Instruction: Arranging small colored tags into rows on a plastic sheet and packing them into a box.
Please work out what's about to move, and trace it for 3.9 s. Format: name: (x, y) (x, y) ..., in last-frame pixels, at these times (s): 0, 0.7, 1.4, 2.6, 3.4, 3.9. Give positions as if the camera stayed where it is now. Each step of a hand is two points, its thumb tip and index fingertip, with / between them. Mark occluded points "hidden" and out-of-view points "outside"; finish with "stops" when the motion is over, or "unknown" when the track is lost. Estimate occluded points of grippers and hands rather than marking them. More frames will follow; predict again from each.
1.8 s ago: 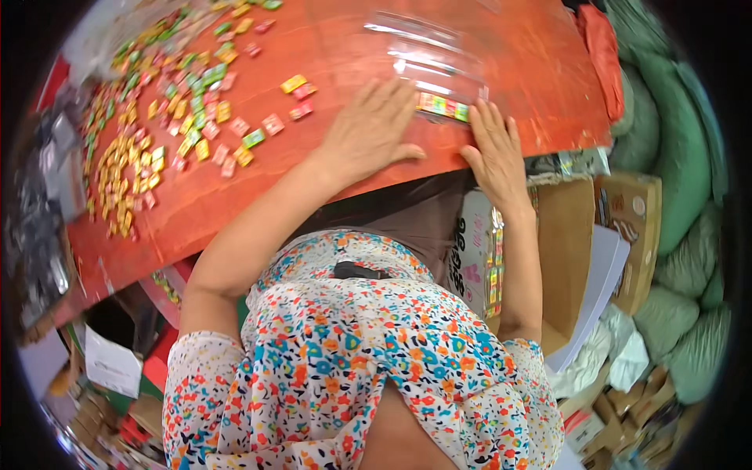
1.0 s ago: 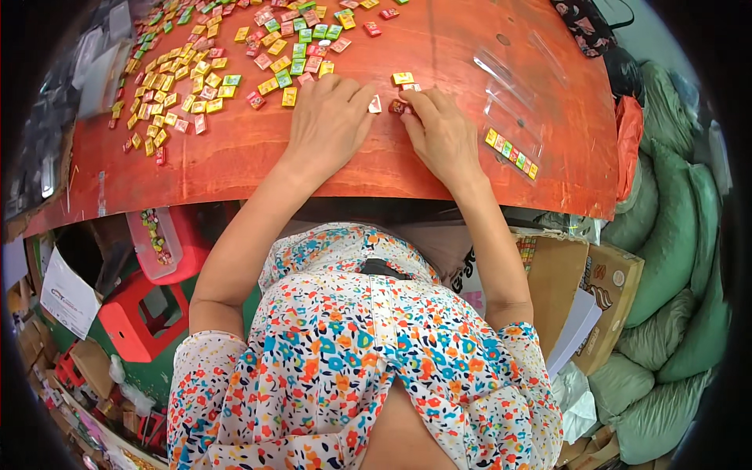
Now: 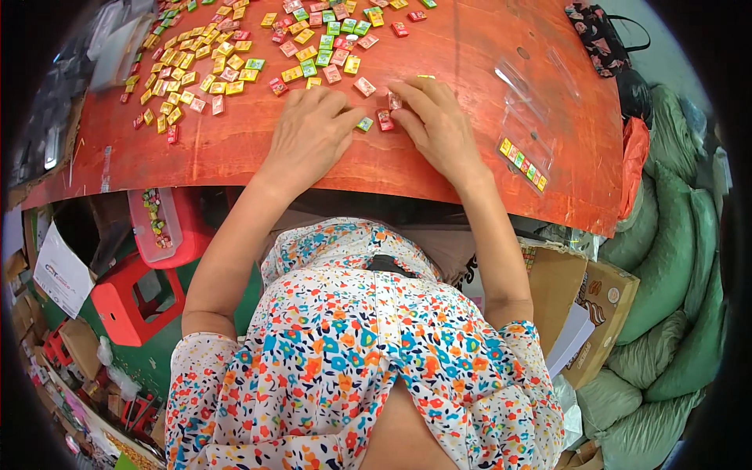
red tag: (385, 120) (385, 120) (385, 120) (391, 121) (518, 137) (526, 138)
pink tag: (395, 101) (404, 120) (404, 120) (403, 121) (522, 142) (530, 144)
green tag: (364, 123) (377, 123) (377, 123) (378, 122) (509, 130) (519, 131)
yellow tag: (425, 78) (422, 99) (418, 121) (416, 122) (530, 149) (536, 149)
pink tag: (364, 86) (364, 86) (364, 86) (349, 127) hidden hidden
yellow tag: hidden hidden (336, 119) (363, 126) hidden hidden
left hand: (345, 129)/(360, 111) (365, 90)/(357, 83) (323, 132)/(326, 107) (362, 144)/(354, 102) (499, 135)/(497, 119) (501, 139)/(510, 115)
right hand: (397, 109)/(393, 84) (423, 79)/(428, 69) (418, 113)/(416, 90) (422, 135)/(418, 101) (522, 153)/(529, 134) (532, 160)/(541, 143)

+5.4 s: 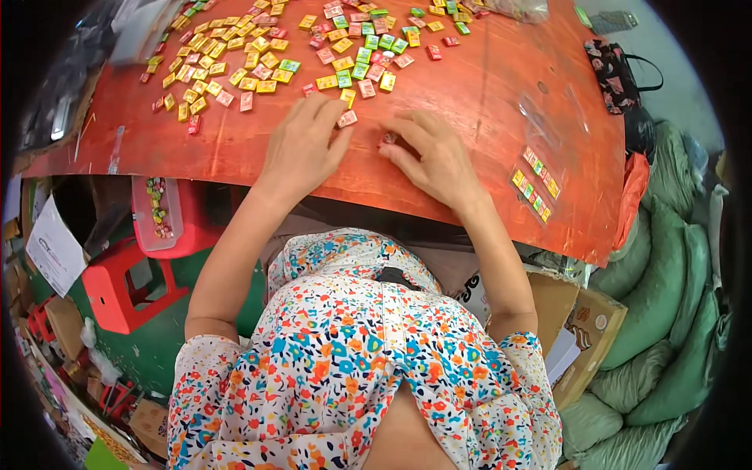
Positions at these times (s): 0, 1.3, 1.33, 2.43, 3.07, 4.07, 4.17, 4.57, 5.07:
pink tag: (389, 139) (390, 142) (390, 142) (390, 142) (390, 142) (390, 142) (394, 140) (399, 145) (545, 156)
pink tag: (347, 119) (375, 139) (375, 139) (375, 139) (375, 139) (375, 139) (380, 139) (388, 143) (540, 149)
yellow tag: hidden (341, 126) (343, 130) (359, 147) (359, 147) (362, 143) (363, 142) (366, 142) hidden
yellow tag: hidden (403, 139) (403, 139) (403, 139) (403, 139) (403, 139) (408, 141) (416, 146) (554, 163)
green tag: (360, 70) (353, 68) (354, 69) (418, 144) (418, 144) (418, 144) (420, 142) (423, 148) (555, 169)
pink tag: hidden hidden hidden (404, 61) (405, 63) (433, 144) (431, 144) hidden hidden
left hand: (344, 127)/(341, 107) (344, 135)/(335, 125) (348, 139)/(338, 127) (365, 70)/(361, 56) (370, 36)/(368, 28) (352, 150)/(343, 128) (357, 154)/(348, 126) (383, 155)/(384, 130) (535, 153)/(534, 139)
right hand: (389, 148)/(387, 122) (356, 65)/(361, 56) (355, 64)/(360, 55) (424, 57)/(426, 46) (414, 43)/(414, 37) (433, 154)/(431, 131) (431, 155)/(429, 130) (416, 157)/(418, 131) (546, 169)/(553, 156)

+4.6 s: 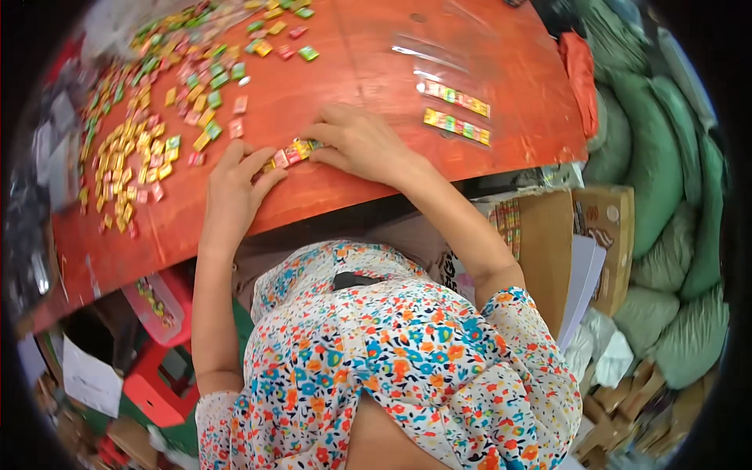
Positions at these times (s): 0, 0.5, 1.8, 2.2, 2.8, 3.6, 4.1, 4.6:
clear plastic tray: (456, 99) (456, 99) (441, 114) stops
clear plastic tray: (448, 78) (448, 78) (439, 91) stops
pink tag: (291, 154) (451, 79) hidden hidden hidden hidden hidden hidden
pink tag: (281, 159) (441, 75) hidden hidden hidden hidden hidden hidden
yellow tag: (301, 148) (463, 81) hidden hidden hidden hidden hidden hidden
green tag: (313, 145) (470, 85) hidden hidden hidden hidden hidden hidden
left hand: (283, 171)/(273, 149) (439, 82)/(431, 69) (447, 144)/(429, 78) (312, 141)/(269, 93) (258, 186)/(214, 140) (206, 173)/(187, 152) (163, 170)/(161, 150) (213, 176)/(195, 163)
right hand: (318, 154)/(307, 130) (463, 90)/(463, 74) (444, 124)/(448, 85) (308, 88)/(297, 51) (276, 117)/(253, 95) (260, 122)/(255, 119) (254, 124)/(255, 117) (264, 167)/(254, 148)

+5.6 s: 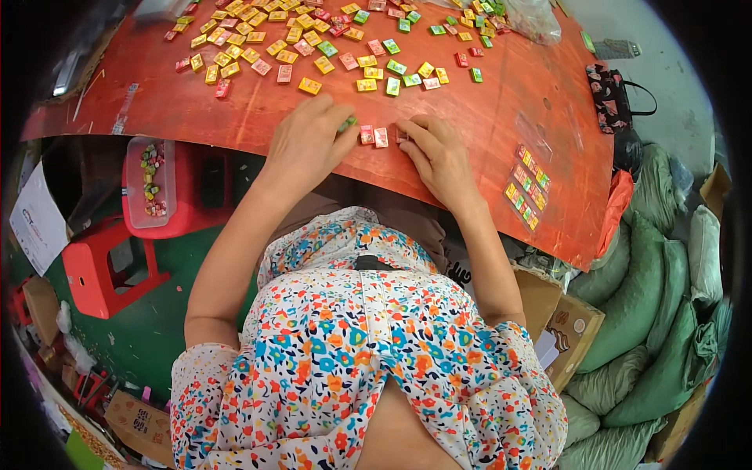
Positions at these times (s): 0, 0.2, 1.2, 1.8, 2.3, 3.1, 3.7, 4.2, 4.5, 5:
clear plastic tray: (522, 206) (522, 206) (522, 206) (522, 206) (522, 206) (522, 206) (522, 206) (522, 206) (522, 206) (529, 188)
green tag: (347, 123) (352, 135) (356, 137) (356, 137) (363, 135) (476, 128) (526, 130) (531, 133) (531, 133) hidden
red tag: (367, 135) (367, 135) (367, 135) (367, 135) (372, 131) (530, 132) (531, 135) (537, 138) (537, 138) hidden
pink tag: (381, 137) (381, 137) (381, 137) (381, 137) (386, 129) (535, 136) (538, 140) (540, 143) (540, 143) hidden
pink tag: (401, 134) (396, 134) (395, 135) (395, 135) (396, 133) hidden hidden (544, 148) (544, 148) hidden
green tag: (392, 86) (392, 86) (392, 86) (407, 131) (408, 131) hidden hidden (548, 153) (548, 153) hidden
pink tag: (431, 83) (431, 83) (431, 83) (421, 130) hidden hidden hidden hidden hidden hidden
yellow tag: hidden hidden hidden (339, 135) hidden hidden hidden (524, 126) (524, 126) hidden
left hand: (356, 133)/(347, 118) (360, 152)/(348, 127) (349, 106)/(343, 91) (352, 153)/(338, 118) (368, 152)/(362, 122) (521, 138)/(520, 121) (498, 163)/(514, 113) (498, 161)/(511, 114) (498, 164)/(488, 148) (506, 169)/(500, 158)
right hand: (405, 142)/(403, 121) (400, 144)/(397, 122) (424, 120)/(420, 99) (423, 139)/(428, 118) (402, 148)/(402, 114) (531, 147)/(536, 134) (515, 153)/(528, 128) (547, 159)/(555, 137) (546, 203)/(555, 199) (536, 202)/(544, 196)

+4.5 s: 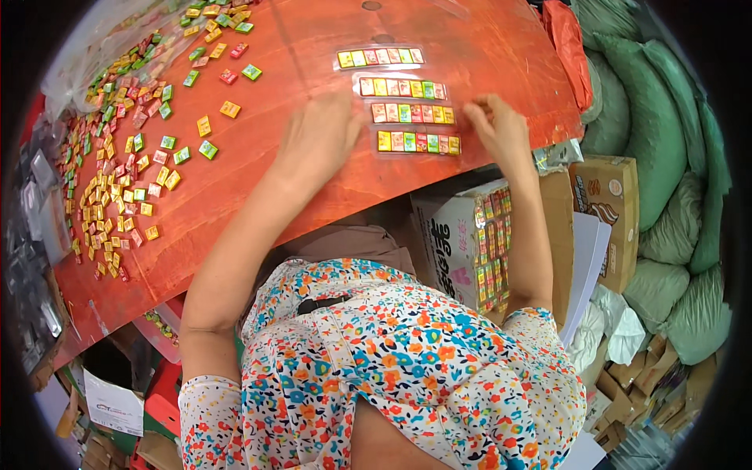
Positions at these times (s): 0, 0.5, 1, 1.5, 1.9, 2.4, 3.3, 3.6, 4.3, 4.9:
clear plastic tray: (418, 142) (411, 116) (415, 93) (401, 90) (383, 55) (471, 149) (503, 309) (489, 321) (471, 316) (468, 320)
clear plastic tray: (412, 114) (409, 126) (413, 102) (400, 99) (382, 62) (465, 152) (500, 308) hidden hidden hidden
clear plastic tray: (402, 88) (402, 88) (413, 109) (400, 105) (383, 68) (466, 158) (498, 307) hidden hidden hidden
clear plastic tray: (380, 56) (380, 56) (380, 56) (380, 56) (381, 73) (457, 158) (496, 307) hidden hidden hidden
left hand: (361, 119)/(339, 112) (372, 117)/(359, 112) (378, 93)/(356, 89) (369, 89)/(345, 84) (350, 59)/(326, 60) (433, 133)/(421, 117) (450, 155)/(466, 129) (451, 155)/(466, 129) (450, 153)/(464, 126) (456, 158)/(472, 132)
right hand: (466, 104)/(478, 90) (449, 115)/(459, 97) (448, 92)/(457, 79) (435, 86)/(443, 75) (414, 52)/(419, 45) (492, 144)/(484, 130) (499, 320)/(496, 314) (484, 328)/(479, 325) (468, 324)/(462, 321) (457, 327)/(443, 326)

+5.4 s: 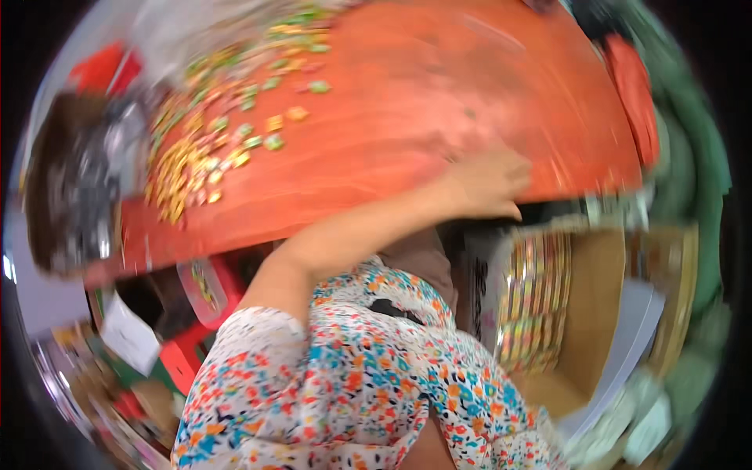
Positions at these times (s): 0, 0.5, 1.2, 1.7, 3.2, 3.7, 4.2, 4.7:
yellow tag: hidden hidden hidden hidden (308, 146) (311, 132) (320, 132) (354, 176)
left hand: (517, 216)/(521, 183) (288, 95)/(250, 67) (310, 163)/(273, 114) (308, 191)/(276, 137) (311, 169)/(297, 156) (290, 168)/(285, 159) (320, 199)/(310, 177) (338, 199)/(325, 172)
right hand: (532, 327)/(539, 316) (642, 239)/(645, 236) (295, 75)/(283, 59) (366, 110)/(354, 74) (341, 139)/(327, 121) (334, 135)/(321, 122) (338, 138)/(331, 123) (361, 192)/(360, 161)

